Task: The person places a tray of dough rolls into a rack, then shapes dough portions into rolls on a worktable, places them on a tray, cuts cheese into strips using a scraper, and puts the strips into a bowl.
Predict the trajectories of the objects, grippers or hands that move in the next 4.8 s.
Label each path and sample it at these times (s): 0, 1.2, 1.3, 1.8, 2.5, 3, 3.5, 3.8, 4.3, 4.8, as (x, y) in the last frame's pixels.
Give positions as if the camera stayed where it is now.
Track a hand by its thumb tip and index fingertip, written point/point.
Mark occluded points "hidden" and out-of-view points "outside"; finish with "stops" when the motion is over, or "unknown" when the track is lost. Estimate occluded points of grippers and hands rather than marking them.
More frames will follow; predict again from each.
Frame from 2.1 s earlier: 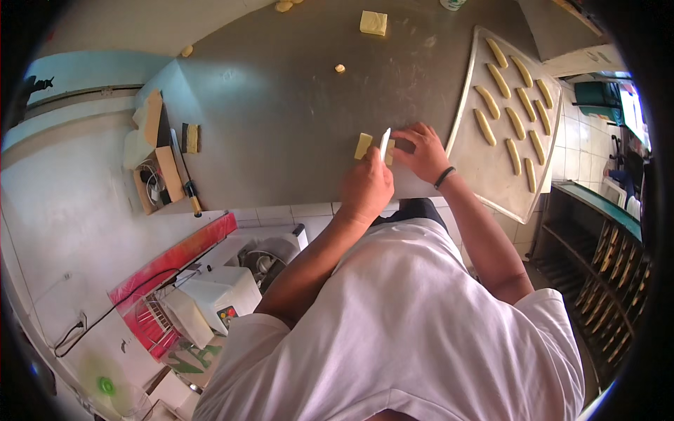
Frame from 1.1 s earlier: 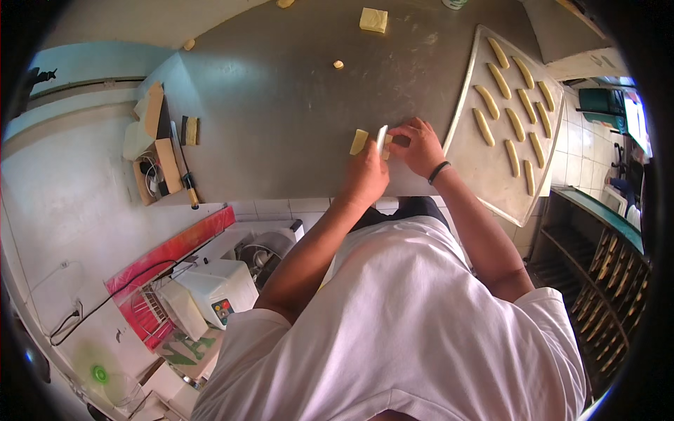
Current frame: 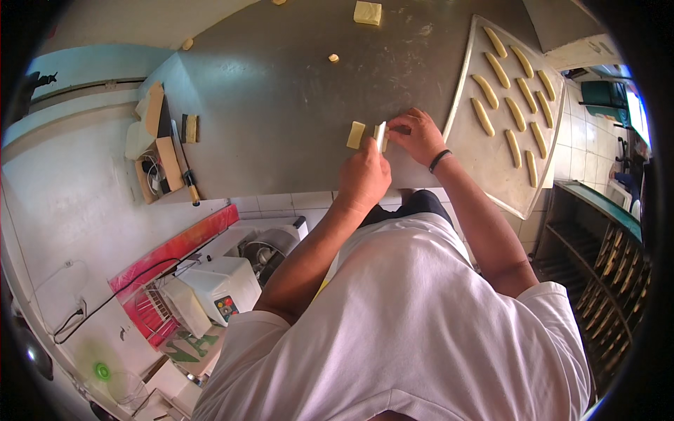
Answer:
white plastic scraper: (380, 136) (370, 135) (372, 134) (372, 136) (375, 136) (358, 129) (382, 143) (379, 144) (348, 152) (303, 148)
thick cheese slice: (356, 135) (356, 135) (356, 135) (356, 135) (356, 135) (356, 135) (356, 135) (356, 135) (356, 135) (331, 124)
rectangular cheese slice: hidden hidden hidden hidden hidden hidden (394, 141) (405, 128) (399, 118) (399, 118)
rectangular cheese slice: hidden hidden hidden hidden hidden hidden hidden hidden (399, 145) (353, 142)
left hand: (379, 157)/(374, 150) (369, 154)/(361, 149) (371, 154)/(364, 150) (371, 154)/(365, 150) (375, 155)/(369, 148) (359, 140)/(353, 133) (381, 161)/(371, 159) (378, 163)/(369, 160) (351, 169)/(342, 167) (309, 163)/(302, 162)
right hand: (390, 134)/(391, 126) (391, 135)/(389, 123) (390, 136)/(388, 124) (384, 140)/(385, 124) (384, 140)/(384, 125) (392, 134)/(388, 119) (404, 136)/(405, 129) (416, 127)/(416, 120) (407, 139)/(404, 131) (336, 117)/(332, 110)

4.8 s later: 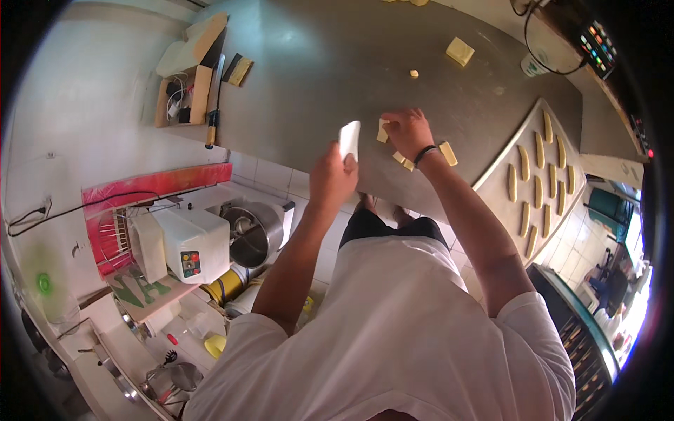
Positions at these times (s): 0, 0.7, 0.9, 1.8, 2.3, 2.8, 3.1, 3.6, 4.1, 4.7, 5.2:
white plastic scraper: (349, 140) (382, 123) (380, 122) (379, 127) (374, 131) (373, 124) (376, 125) (351, 132) (399, 158) (373, 160) (357, 156)
left hand: (349, 157)/(342, 153) (381, 146)/(377, 136) (380, 143)/(373, 137) (379, 144)/(371, 140) (373, 138)/(368, 132) (373, 141)/(365, 137) (375, 144)/(368, 140) (352, 137)/(351, 129) (394, 173)/(384, 168) (371, 171)/(364, 162) (356, 162)/(349, 159)
right hand: (388, 126)/(385, 118) (391, 135)/(392, 124) (389, 135)/(389, 124) (391, 132)/(392, 124) (394, 133)/(394, 125) (386, 134)/(387, 119) (385, 136)/(386, 122) (408, 133)/(399, 119) (437, 160)/(431, 148) (441, 160)/(435, 152) (417, 143)/(414, 133)

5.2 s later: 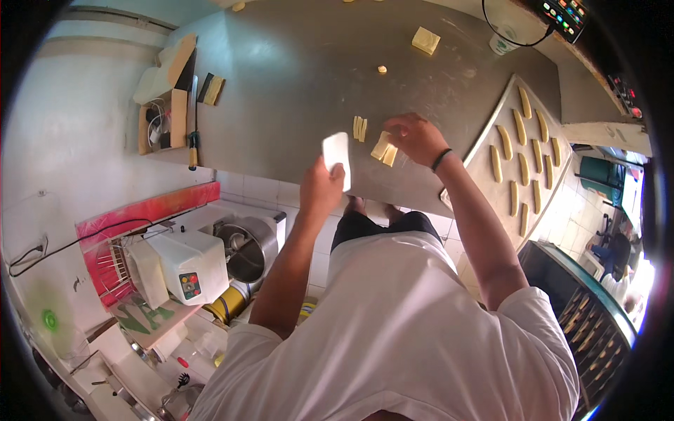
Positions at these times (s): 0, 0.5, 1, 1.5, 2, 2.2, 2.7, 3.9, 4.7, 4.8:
white plastic scraper: (336, 158) (307, 143) stops
cream round bowl: hidden hidden (366, 405) (366, 405) (376, 401) (358, 402) (248, 298) (449, 81) (450, 87) (450, 87)
rectangular cheese slice: (421, 147) (428, 144) (428, 144) (428, 144) (428, 144) (428, 144) (428, 144) (428, 144) (434, 121) (447, 98)
rectangular cheese slice: (380, 146) (380, 146) (380, 146) (380, 146) (380, 146) (380, 146) (380, 146) (456, 88) stops
left hand: (337, 163)/(329, 162) (321, 177)/(302, 168) (338, 258)/(330, 250) (311, 339)/(309, 337) (368, 386)/(370, 388) (353, 389)/(357, 392) (271, 303)/(267, 299) (427, 105)/(430, 97) (387, 155)/(388, 151) (388, 155)/(388, 152)
right hand: (395, 137)/(392, 127) (436, 136)/(430, 120) (389, 181)/(382, 171) (358, 252)/(348, 244) (338, 263)/(329, 253) (339, 261)/(332, 250) (409, 155)/(409, 144) (450, 99)/(452, 67) (436, 130)/(438, 125) (443, 110)/(447, 106)

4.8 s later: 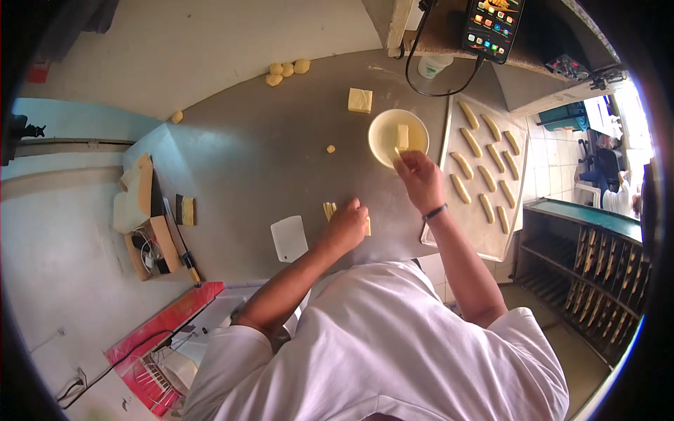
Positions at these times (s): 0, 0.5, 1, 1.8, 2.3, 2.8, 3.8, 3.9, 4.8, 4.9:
white plastic scraper: (289, 238) (289, 238) (289, 238) (289, 238) (289, 238) (293, 239) (229, 179) (228, 184) stops
large square cheese block: (360, 100) (359, 101) (401, 113) (407, 138) stops
narrow cheese slice: (366, 225) (387, 190) (388, 148) hidden hidden hidden hidden hidden hidden hidden
pale dough portion: hidden hidden hidden hidden (316, 67) (320, 61) (314, 64) (310, 65) (277, 219) (294, 231)
left hand: (363, 220)/(362, 218) (385, 191)/(381, 190) (382, 140)/(388, 134) (307, 189)/(309, 179) (272, 202)/(270, 192) (289, 226)/(277, 206) (257, 186)/(243, 162) (268, 171)/(256, 150) (273, 221)/(271, 219) (294, 229)/(293, 227)
right hand: (398, 167)/(400, 160) (361, 109)/(357, 86) (403, 119)/(406, 96) (422, 148)/(423, 119) (319, 66)/(323, 60) (335, 80)/(336, 68) (313, 67)/(311, 59) (311, 65)/(314, 65) (379, 220)/(370, 216) (372, 222)/(365, 218)

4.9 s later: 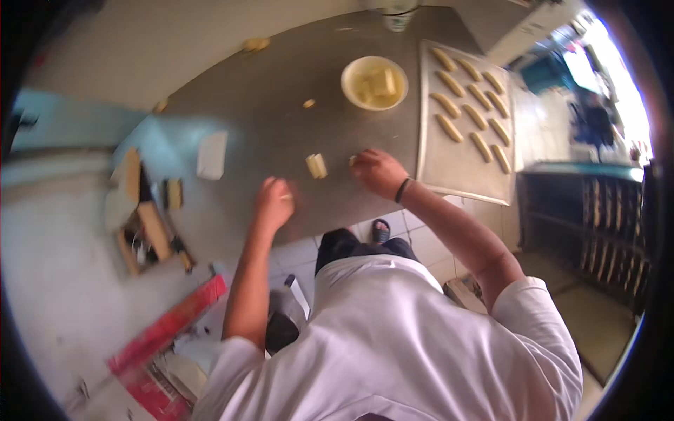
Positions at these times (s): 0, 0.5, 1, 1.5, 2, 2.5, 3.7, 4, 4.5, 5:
pale dough portion: (284, 197) (283, 192) (288, 196) (284, 196) (279, 196) (279, 196) (293, 204) (296, 196) (302, 183) (329, 182)
pale dough portion: (355, 160) (362, 166) (370, 173) (370, 173) (370, 173) (370, 173) (356, 153) (353, 160) (357, 148) (391, 154)
left hand: (284, 192)/(283, 191) (317, 217)/(296, 197) (328, 224)/(307, 203) (308, 180)/(301, 165) (327, 161)/(328, 141) (312, 165)/(311, 160) (282, 166)/(275, 159) (298, 169)/(290, 162) (313, 175)/(305, 170) (302, 166)/(277, 147)
right hand: (364, 175)/(356, 172) (364, 202)/(358, 176) (329, 164)/(333, 159) (331, 158)/(331, 151) (340, 153)/(337, 147) (333, 158)/(333, 161) (339, 147)/(338, 139) (344, 155)/(345, 146) (348, 152)/(352, 145) (340, 145)/(348, 117)

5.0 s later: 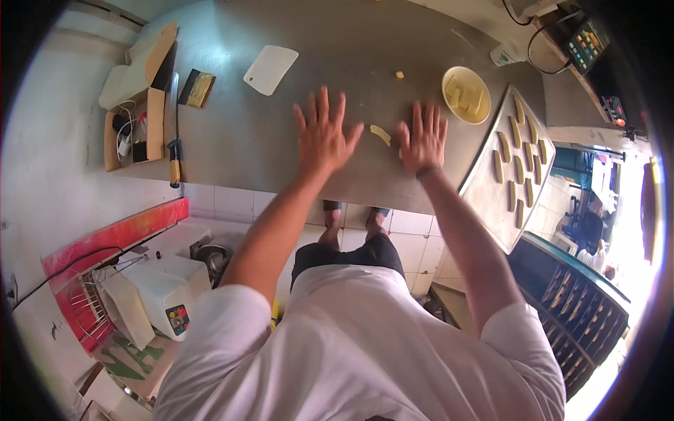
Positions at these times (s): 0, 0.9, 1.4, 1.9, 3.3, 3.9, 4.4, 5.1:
pale dough portion: (377, 154) (443, 183) (487, 184) stops
pale dough portion: (442, 158) (492, 204) (499, 211) stops
pale dough portion: hidden hidden hidden hidden (388, 129) (310, 134) (330, 157) (332, 162)
pale dough portion: hidden hidden hidden hidden (402, 136) (422, 139) (402, 155) (398, 172)
left hand: (357, 124)/(341, 93) (438, 180)/(446, 178) (443, 175)/(455, 164) (338, 145)/(341, 129) (403, 135)/(396, 119) (303, 139)/(307, 128) (351, 175)/(348, 150) (349, 200)/(342, 167)
right hand: (401, 125)/(420, 103) (498, 216)/(498, 209) (499, 228)/(504, 219) (421, 76)/(419, 55) (408, 139)/(411, 115) (433, 145)/(434, 129) (395, 185)/(395, 159) (386, 136)/(389, 130)

